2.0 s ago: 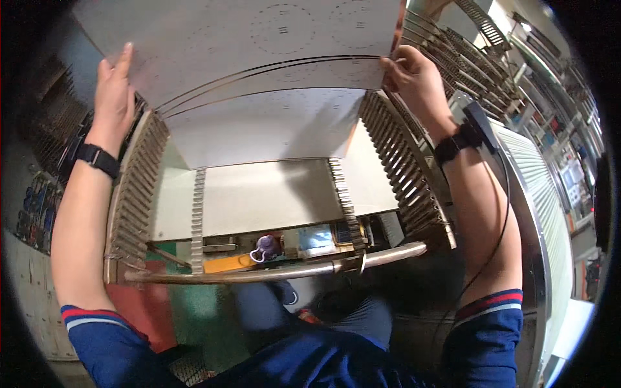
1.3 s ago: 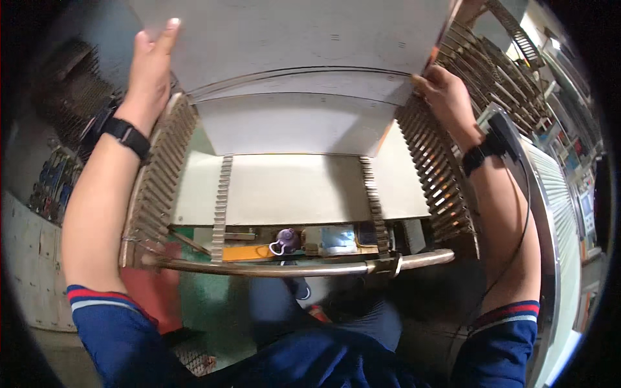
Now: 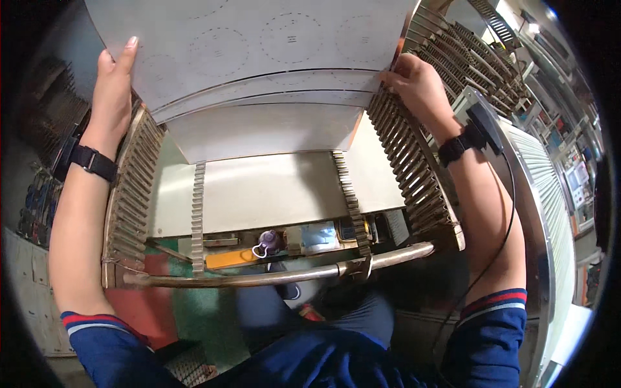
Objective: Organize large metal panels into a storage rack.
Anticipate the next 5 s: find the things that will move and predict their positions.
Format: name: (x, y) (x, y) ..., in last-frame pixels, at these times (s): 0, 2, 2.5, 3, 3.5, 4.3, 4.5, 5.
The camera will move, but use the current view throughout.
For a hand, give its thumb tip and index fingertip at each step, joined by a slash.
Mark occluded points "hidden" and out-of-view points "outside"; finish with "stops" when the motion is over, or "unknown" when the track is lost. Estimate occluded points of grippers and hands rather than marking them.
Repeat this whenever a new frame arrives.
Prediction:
large white metal panel with circle markings: (257, 34) (265, 66) (247, 68) (239, 69) (255, 56) (253, 62) stops
slotted metal storage rack: (272, 199) (272, 199) (272, 199) (272, 199) (272, 199) (272, 199) (272, 199) (291, 143)
left hand: (134, 40)/(134, 42) (142, 40)/(127, 40) (119, 43)/(119, 38) (129, 42)/(128, 34) (139, 44)/(133, 41) (112, 35)/(111, 27) (93, 76)/(98, 65) (143, 167)/(165, 156)

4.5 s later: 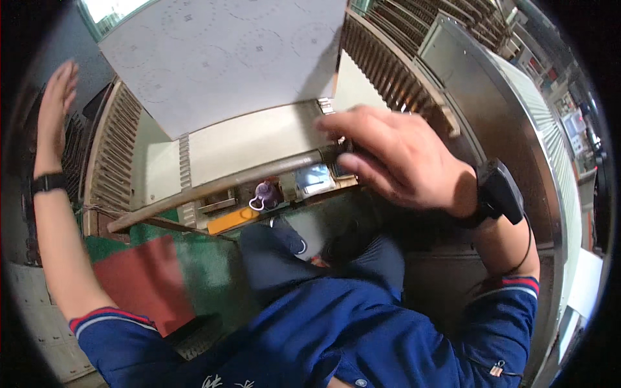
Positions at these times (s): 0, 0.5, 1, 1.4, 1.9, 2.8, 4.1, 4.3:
slotted metal storage rack: (257, 141) (271, 90) (286, 58) (295, 55) (273, 61) (276, 61) (265, 73) (262, 71)
left hand: (69, 68)/(72, 61) (123, 129)/(144, 116) (174, 154)/(174, 147) (209, 129)/(193, 118) (205, 125)/(200, 117) (206, 120)/(206, 116) (173, 121)/(171, 117) (153, 112)/(146, 105)
right hand: (347, 159)/(333, 124) (381, 38)/(375, 30) (381, 13)/(388, 18) (380, 11)/(393, 20) (339, 59)/(343, 71) (325, 46)/(333, 66) (309, 55)/(325, 70) (310, 57)/(321, 65)

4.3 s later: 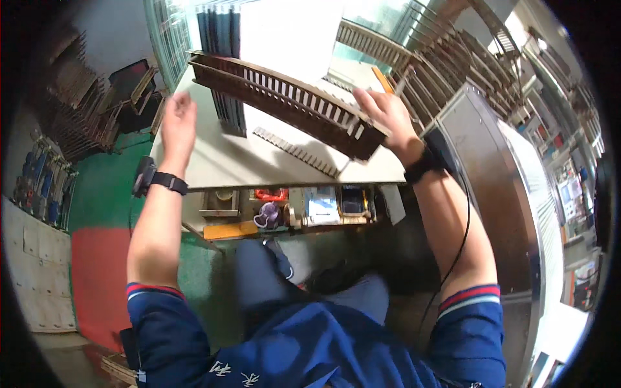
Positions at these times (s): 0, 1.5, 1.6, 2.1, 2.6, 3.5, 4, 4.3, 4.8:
slotted metal storage rack: (296, 97) (316, 134) (285, 127) (234, 118) (222, 118) (226, 122) (234, 128) stops
left hand: (192, 103)/(187, 94) (315, 162)/(303, 147) (248, 153)/(240, 144) (152, 112)/(147, 115) (139, 119)/(137, 116) (141, 121)/(139, 119) (142, 119)/(142, 116) stops
right hand: (352, 98)/(357, 106) (509, 148)/(510, 140) (510, 148)/(511, 141) (492, 147)/(492, 139) (328, 150)/(331, 147) (325, 142)/(327, 143) (327, 139)/(330, 132) (326, 140)/(329, 138) (324, 141)/(329, 141)

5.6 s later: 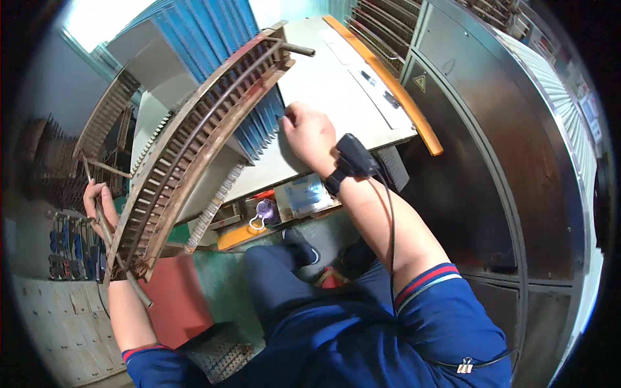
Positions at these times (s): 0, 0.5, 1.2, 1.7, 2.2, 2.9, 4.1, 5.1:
slotted metal storage rack: (175, 155) (164, 155) (157, 153) (155, 158) (160, 155) (181, 153) (183, 149) (204, 152)
left hand: (102, 189)/(100, 185) (97, 194)/(96, 190) (95, 201)/(90, 196) (94, 200)/(92, 194) (99, 197)/(98, 190) (106, 193)/(103, 187) (107, 192)/(104, 187) (182, 220)/(164, 200)
right hand: (285, 117)/(289, 116) (284, 120)/(284, 121) (279, 114)/(280, 115) (283, 124)/(284, 124) (283, 124)/(285, 123) (286, 118)/(288, 115) (288, 119)/(289, 116) (531, 77)/(530, 70)

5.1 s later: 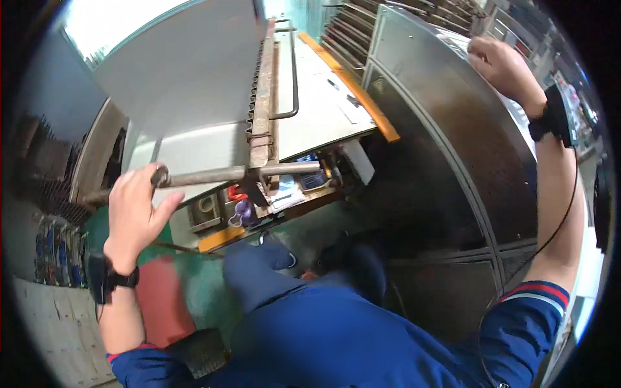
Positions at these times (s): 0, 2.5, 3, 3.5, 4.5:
slotted metal storage rack: (189, 145) (219, 139) (208, 156) stops
large white metal panel with circle markings: hidden hidden hidden (171, 28) (150, 38)
left hand: (170, 191)/(156, 174) (185, 179)/(177, 174) (81, 84)/(83, 54) unknown

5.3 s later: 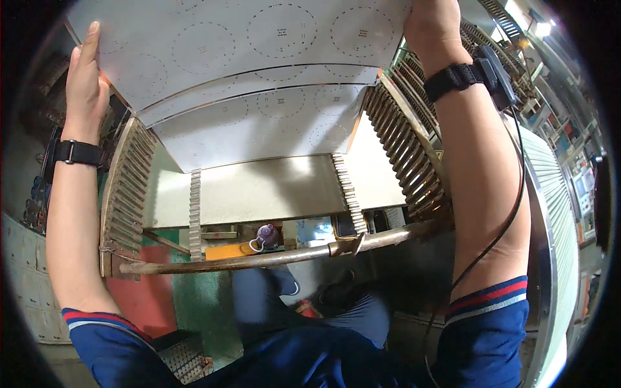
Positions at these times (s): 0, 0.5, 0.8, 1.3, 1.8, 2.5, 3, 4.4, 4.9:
slotted metal storage rack: (267, 192) (267, 192) (267, 192) (267, 192) (267, 192) (267, 192) (267, 192) (267, 192) (278, 185)
large white metal panel with circle markings: (247, 34) (243, 32) (245, 35) (242, 41) (250, 44) (240, 49) (250, 53) hidden hidden
left hand: (96, 27)/(110, 22) (92, 30)/(104, 27) (96, 33)/(105, 30) (96, 23)/(107, 14) (106, 29)/(111, 31) (106, 24)/(112, 16) (111, 34)/(120, 31) unknown
right hand: outside outside outside outside outside outside outside (459, 220)/(458, 203) (421, 214)/(432, 210)

